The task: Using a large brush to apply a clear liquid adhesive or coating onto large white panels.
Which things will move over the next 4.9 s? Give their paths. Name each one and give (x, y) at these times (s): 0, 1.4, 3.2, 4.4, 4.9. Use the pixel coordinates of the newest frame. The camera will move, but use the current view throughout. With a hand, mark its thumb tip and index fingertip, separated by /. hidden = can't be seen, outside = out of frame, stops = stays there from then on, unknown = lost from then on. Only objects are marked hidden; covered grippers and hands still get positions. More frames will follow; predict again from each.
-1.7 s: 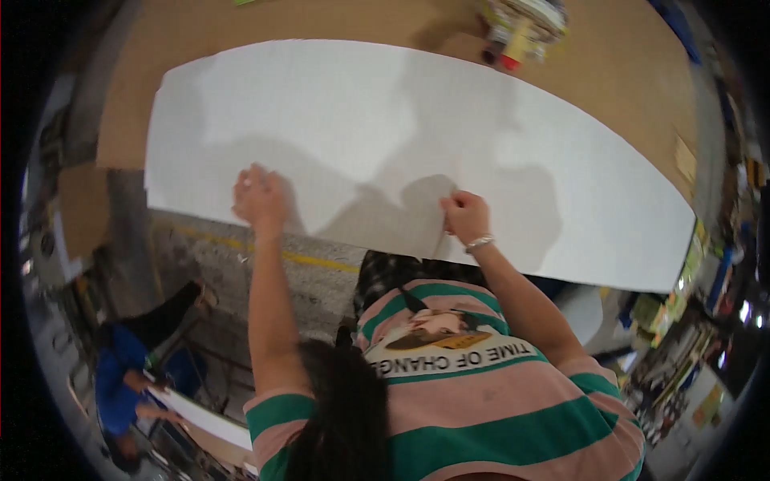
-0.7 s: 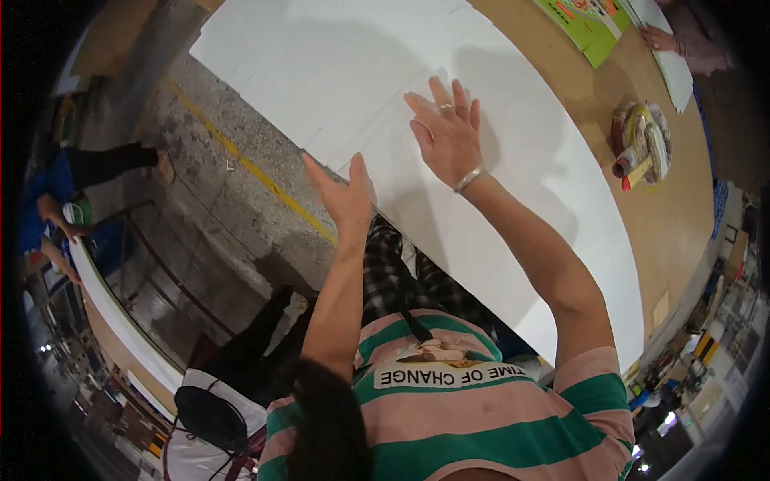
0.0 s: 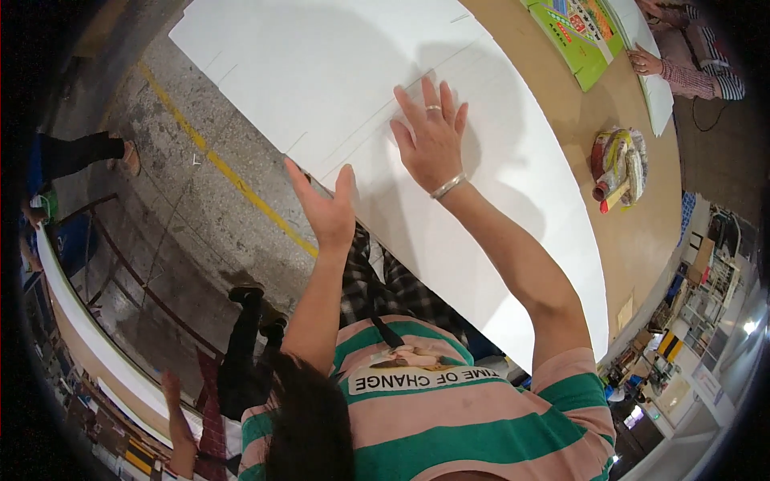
wide brush with red-tipped wooden handle: (622, 189) (622, 189) (660, 201) (643, 196) (621, 187)
left hand: (349, 170)/(295, 158) (325, 144)/(291, 116) (558, 92)/(557, 59) (337, 116)/(326, 103) (372, 129)/(367, 107)
right hand: (393, 125)/(394, 95) (483, 276)/(472, 269) (677, 201)/(667, 198) (658, 207)/(650, 200) (642, 206)/(636, 198)

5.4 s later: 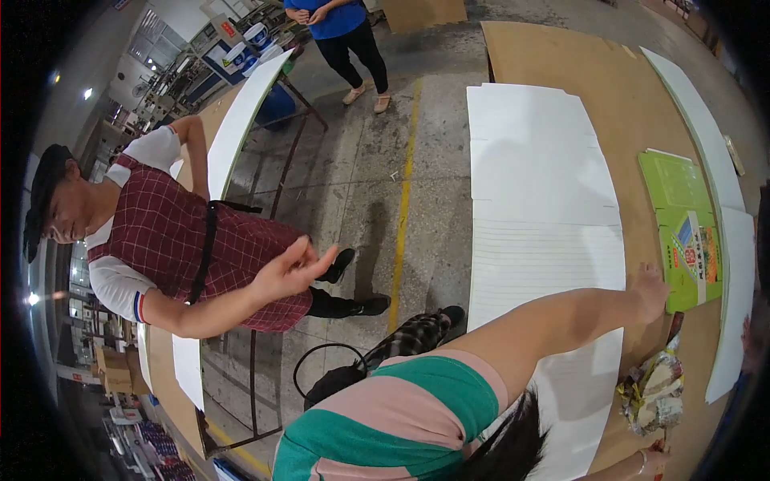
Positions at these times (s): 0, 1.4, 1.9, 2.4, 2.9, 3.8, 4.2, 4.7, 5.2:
wide brush with red-tipped wooden handle: (651, 423) (652, 427) (655, 427) (654, 437) (641, 354) (637, 347) (632, 348) (627, 315) (623, 319)
left hand: (653, 306)/(653, 297) (533, 304)/(536, 298) (565, 339)/(570, 335) (500, 269)/(502, 264) (523, 206)/(530, 196) (516, 210)/(524, 192) (508, 196)/(506, 174) (517, 190)/(513, 174) (507, 254)/(516, 229)
right hand: (673, 445)/(671, 441) (652, 453)/(653, 443) (652, 455)/(653, 445) (657, 460)/(658, 452) (677, 371)/(665, 356) (675, 363)/(660, 345) (673, 367)/(658, 347) (676, 321)/(652, 313) (675, 323)/(651, 313)

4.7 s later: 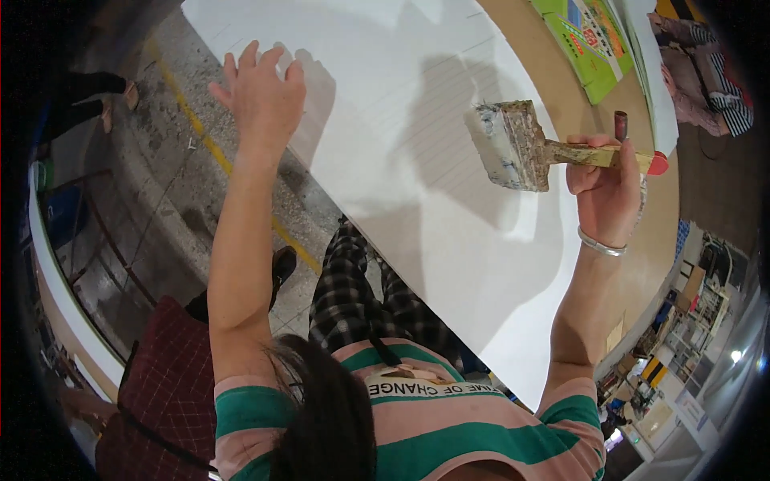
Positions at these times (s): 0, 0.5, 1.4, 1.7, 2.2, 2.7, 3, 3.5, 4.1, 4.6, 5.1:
wide brush with red-tipped wooden handle: (555, 152) (551, 155) (556, 155) (537, 132) (511, 194) (452, 95) (494, 159) (413, 132) (376, 137) (360, 136) (353, 139)
left hand: (294, 67)/(277, 51) (339, 150)/(327, 113) (334, 143)/(329, 106) (329, 64)/(321, 44) (320, 63)/(317, 51) (321, 64)/(320, 44) (318, 67)/(323, 48) (321, 66)/(327, 53) stops
right hand: (630, 147)/(594, 143) (628, 147)/(591, 142) (630, 151)/(593, 145) (584, 121)/(562, 122) (524, 207)/(523, 201) (468, 122)/(473, 117) (494, 162)/(503, 162) (425, 132)/(440, 135) (387, 133)/(400, 134) (370, 134)/(383, 133) (363, 141)/(375, 140)

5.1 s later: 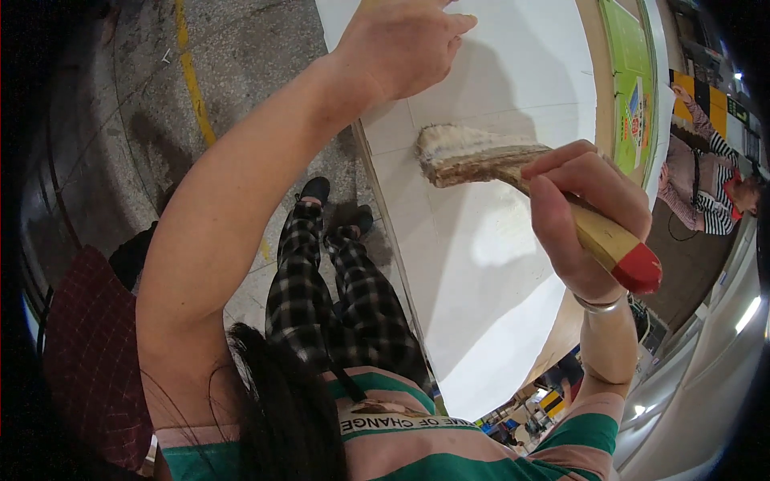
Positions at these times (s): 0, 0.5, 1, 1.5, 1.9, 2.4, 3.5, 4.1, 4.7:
wide brush with red-tipped wooden handle: (515, 172) (520, 153) (511, 245) (526, 230) (510, 261) (551, 147) (574, 141) (593, 145) (601, 144)
left hand: (464, 30)/(463, 19) (461, 30)/(463, 20) (453, 30)/(457, 20) (452, 30)/(454, 20) (451, 29)/(450, 18) (451, 36)/(456, 24) (472, 57)/(465, 27) (473, 51)/(475, 18) (473, 57)/(489, 14)
right hand: (533, 186)/(550, 195) (558, 168)/(560, 185) (524, 243)/(541, 250) (531, 253)/(545, 262) (522, 277)/(534, 284) (570, 167)/(575, 172) (591, 161)/(588, 161) (613, 158)/(613, 161) (620, 157)/(615, 157)

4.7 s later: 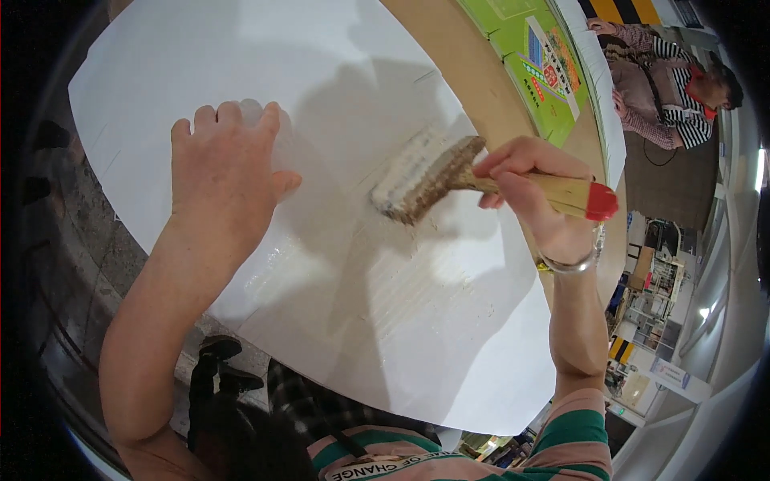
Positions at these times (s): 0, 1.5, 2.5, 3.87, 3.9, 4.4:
wide brush with red-tipped wooden handle: (466, 180) (513, 197) (509, 241) (437, 189) (431, 202) (467, 242)
left hand: (277, 172)/(265, 109) (267, 169)/(264, 100) (235, 151)/(230, 87) (266, 163)/(255, 98) (265, 164)/(255, 99) (254, 155)/(246, 92)
right hand: (502, 181)/(496, 183) (539, 189)/(533, 196) (530, 245)/(526, 253) (464, 199)/(467, 208) (459, 189)/(461, 199) (490, 223)/(493, 234)

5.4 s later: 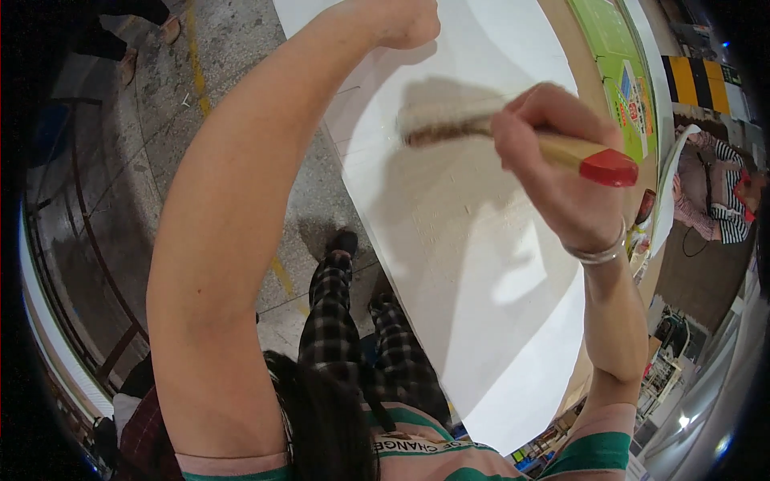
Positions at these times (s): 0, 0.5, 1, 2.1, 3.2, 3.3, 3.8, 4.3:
wide brush with red-tipped wooden handle: (496, 127) (551, 199) (533, 231) (502, 325) (580, 284) (547, 257) (555, 316) (592, 273)
left hand: (421, 26)/(416, 17) (426, 35)/(422, 14) (352, 189)/(309, 159) (373, 261)/(386, 232) (378, 273)/(386, 245) (372, 273)/(380, 244) (370, 281)/(371, 253) (360, 281)/(366, 255)
right hand: (513, 121)/(520, 134) (569, 191)/(575, 212) (549, 232)/(550, 240) (503, 340)/(524, 342) (586, 305)/(592, 280) (549, 275)/(554, 257) (550, 328)/(554, 321) (610, 274)/(603, 277)

